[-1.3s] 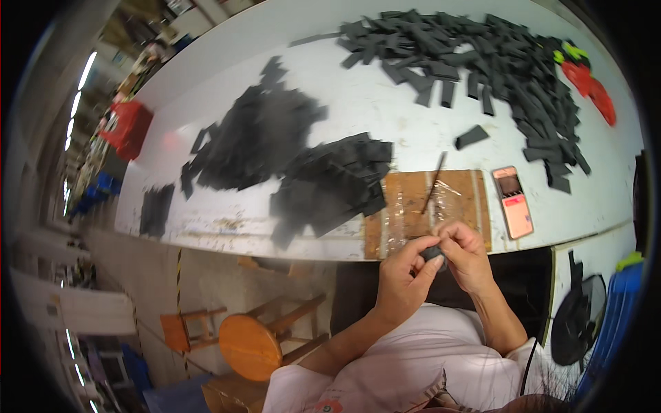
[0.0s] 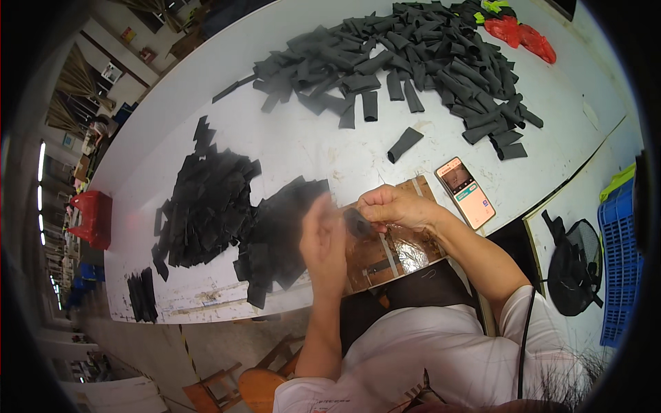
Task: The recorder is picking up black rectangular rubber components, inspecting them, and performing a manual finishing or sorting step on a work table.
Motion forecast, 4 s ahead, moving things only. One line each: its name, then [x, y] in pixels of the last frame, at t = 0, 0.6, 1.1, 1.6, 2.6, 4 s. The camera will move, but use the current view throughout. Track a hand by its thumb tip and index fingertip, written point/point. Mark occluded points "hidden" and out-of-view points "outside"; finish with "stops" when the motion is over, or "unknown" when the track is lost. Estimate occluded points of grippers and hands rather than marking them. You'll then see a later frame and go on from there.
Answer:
black rubber sleeve: [356, 222] [352, 225] [367, 221] [345, 229] [403, 119] [403, 119]
left hand: [341, 223]/[334, 199] [358, 224]/[355, 211] [375, 227]/[373, 218] [316, 232]/[323, 223] [264, 263]/[261, 262] [263, 251]/[265, 250]
right hand: [359, 213]/[369, 225] [373, 231]/[367, 218] [377, 235]/[373, 230] [370, 240]/[372, 229] [374, 240]/[374, 226] [336, 284]/[338, 265]

